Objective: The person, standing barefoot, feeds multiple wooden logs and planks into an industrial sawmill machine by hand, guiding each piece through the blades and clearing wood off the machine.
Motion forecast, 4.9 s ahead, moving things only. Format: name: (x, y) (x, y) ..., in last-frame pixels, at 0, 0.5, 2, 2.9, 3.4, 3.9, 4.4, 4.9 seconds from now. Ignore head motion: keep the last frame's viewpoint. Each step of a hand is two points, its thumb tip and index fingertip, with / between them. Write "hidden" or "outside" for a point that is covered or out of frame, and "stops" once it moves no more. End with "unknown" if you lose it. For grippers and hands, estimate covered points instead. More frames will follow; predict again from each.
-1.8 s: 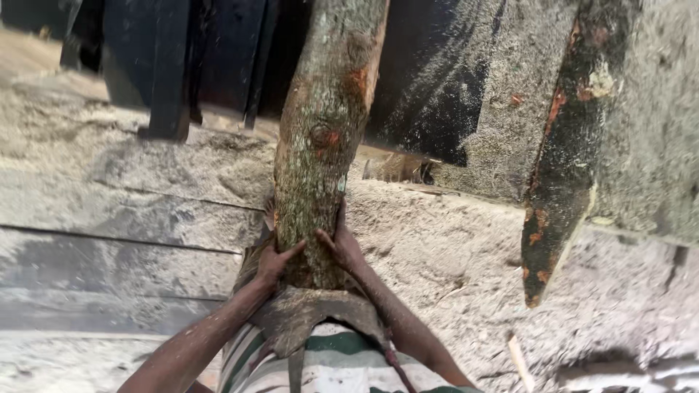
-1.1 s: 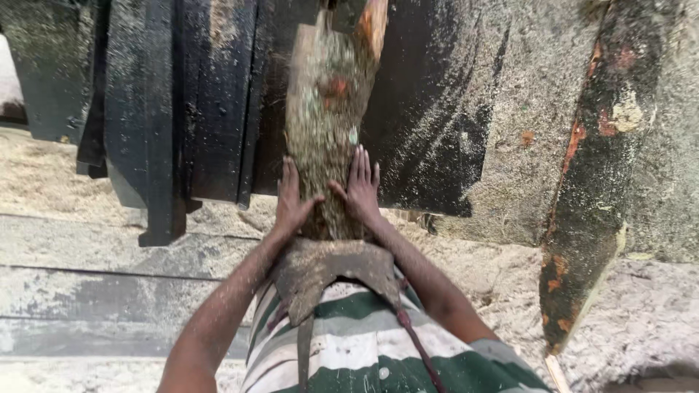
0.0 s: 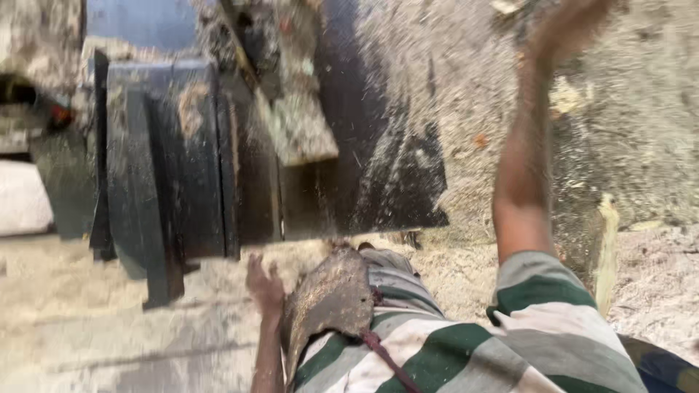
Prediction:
lichen-covered log: (297, 93) (297, 93) (297, 93) (327, 153) (303, 198) (318, 339) outside outside
narrow black spacer strip: (151, 196) (151, 196) (289, 208) (241, 168) stops
thin black spacer strip: hidden hidden (250, 242) (158, 196) stops
left hand: (275, 261)/(262, 251) (214, 285)/(200, 285) (246, 339)/(252, 324) (177, 288)/(129, 289) (277, 293)/(270, 277) outside outside outside
right hand: (546, 20)/(578, 10) (385, 183)/(385, 167) (259, 290)/(275, 245) (341, 231)/(358, 236) (321, 272)/(327, 287) outside outside/(326, 372) (289, 370)/(307, 338)

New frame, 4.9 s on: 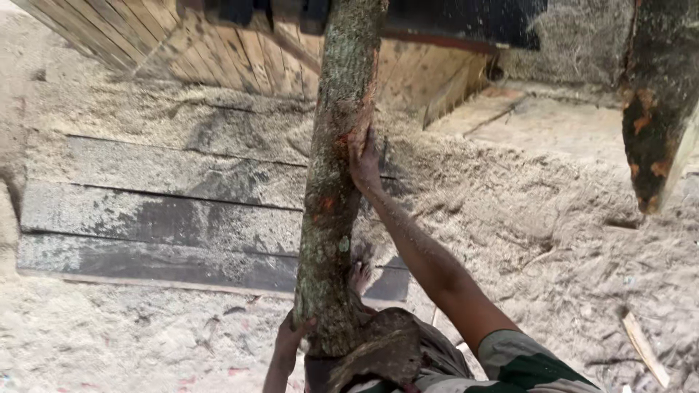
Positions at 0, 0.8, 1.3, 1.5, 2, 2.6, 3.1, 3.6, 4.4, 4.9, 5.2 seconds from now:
lichen-covered log: (339, 175) outside outside outside outside outside outside outside outside hidden hidden
dark log with pale tapered end: (661, 104) (661, 104) (661, 104) (661, 104) (661, 104) (661, 104) (661, 104) (666, 69) (485, 21) (462, 111) (434, 211)
left hand: (317, 318)/(304, 307) (334, 147)/(312, 116) (332, 45)/(345, 12) (335, 28)/outside outside outside (454, 25)/(451, 15) (547, 86)/(534, 87) (372, 125)/(365, 123) (410, 256)/(402, 238) (421, 289)/(409, 272)
right hand: (352, 139)/(372, 123) (358, 54)/(372, 39) (359, 3)/outside outside outside outside outside (672, 165)/(646, 166) (396, 163)/(384, 178) (468, 228)/(460, 228) (454, 282)/(430, 276)

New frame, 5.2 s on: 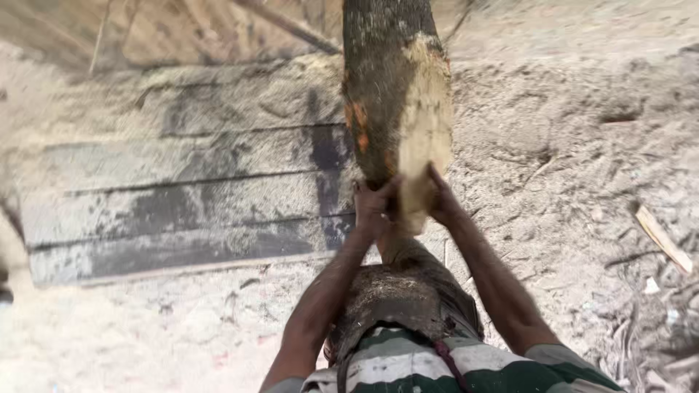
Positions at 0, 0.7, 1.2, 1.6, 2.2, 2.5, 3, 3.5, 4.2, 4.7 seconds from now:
dark log with pale tapered end: (396, 104) (347, 227) (332, 169) (317, 43) outside outside outside outside outside outside
left hand: (397, 182)/(385, 174) (366, 312)/(353, 295) (356, 258)/(341, 247) (354, 184)/(341, 183) (337, 82)/(325, 90) (331, 11)/(314, 22) outside outside outside outside
right hand: (432, 173)/(411, 179) (399, 290)/(383, 292) (386, 238)/(380, 240) (384, 165)/(370, 182) (372, 68)/(369, 95) (369, 6)/(362, 43) outside outside outside outside

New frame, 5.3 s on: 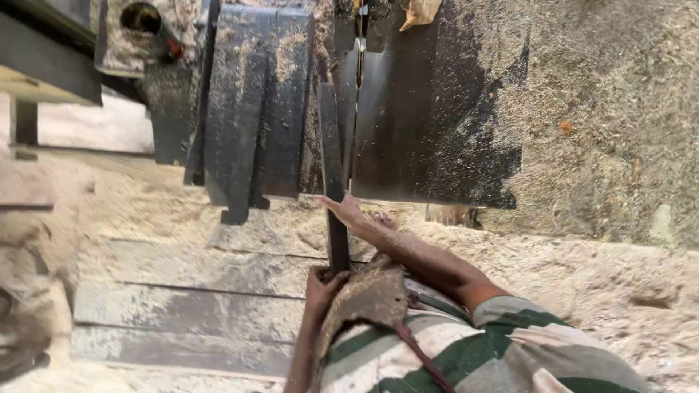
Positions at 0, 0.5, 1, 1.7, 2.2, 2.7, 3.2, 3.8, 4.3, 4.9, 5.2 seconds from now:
dark log with pale tapered end: (421, 13) (421, 13) (421, 13) (396, 244) (340, 372) outside (300, 388) (316, 256) (349, 135) (359, 104) (366, 91)
narrow black spacer strip: (333, 169) (261, 131) stops
left hand: (349, 270)/(330, 267) (254, 218)/(255, 217) (284, 258)/(309, 261) (369, 276)/(360, 253) outside/(323, 376) outside outside (310, 317)/(287, 298) (334, 253)/(316, 205) (332, 173)/(326, 122) (349, 164)/(345, 135)
right hand: (314, 198)/(324, 199) (331, 190)/(331, 184) (470, 188)/(466, 191) (403, 289)/(399, 285) (376, 367)/(388, 347) outside/(359, 392) (330, 381)/(359, 349) (326, 294)/(366, 274) (336, 196)/(377, 175) (350, 133)/(387, 105) (368, 161)/(384, 122)

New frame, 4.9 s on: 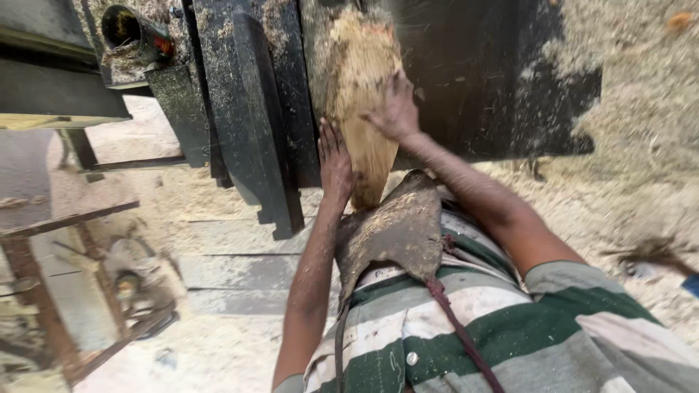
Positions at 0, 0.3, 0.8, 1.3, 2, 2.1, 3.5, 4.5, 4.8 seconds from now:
dark log with pale tapered end: (358, 93) (358, 80) (353, 40) outside stops
thick curved brown log: hidden hidden hidden (698, 267) (698, 267) (698, 267) (475, 241) (436, 392) outside
left hand: (351, 167)/(329, 120) (366, 158)/(350, 136) (357, 104)/(343, 71) (372, 212)/(365, 195) (385, 304)/(375, 301) (390, 291)/(381, 288) (429, 315)/(425, 298) outside outside
right hand: (362, 118)/(398, 71) (389, 142)/(398, 95) (405, 123)/(420, 83) (429, 157)/(438, 126) (525, 304)/(534, 297) (583, 340)/(573, 337) (491, 344)/(454, 331) outside outside

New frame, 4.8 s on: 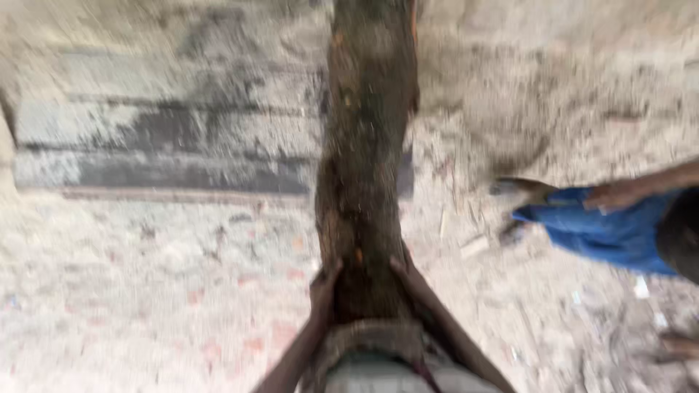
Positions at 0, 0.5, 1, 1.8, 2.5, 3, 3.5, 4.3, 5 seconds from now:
thick curved brown log: (366, 158) (362, 146) (362, 57) outside outside outside outside outside outside
left hand: (341, 265)/(338, 262) (338, 246)/(339, 248) (340, 146)/(331, 155) outside/(336, 15) outside outside outside outside outside
right hand: (392, 261)/(397, 241) (390, 239)/(395, 225) (392, 138)/(398, 136) outside outside outside outside outside outside

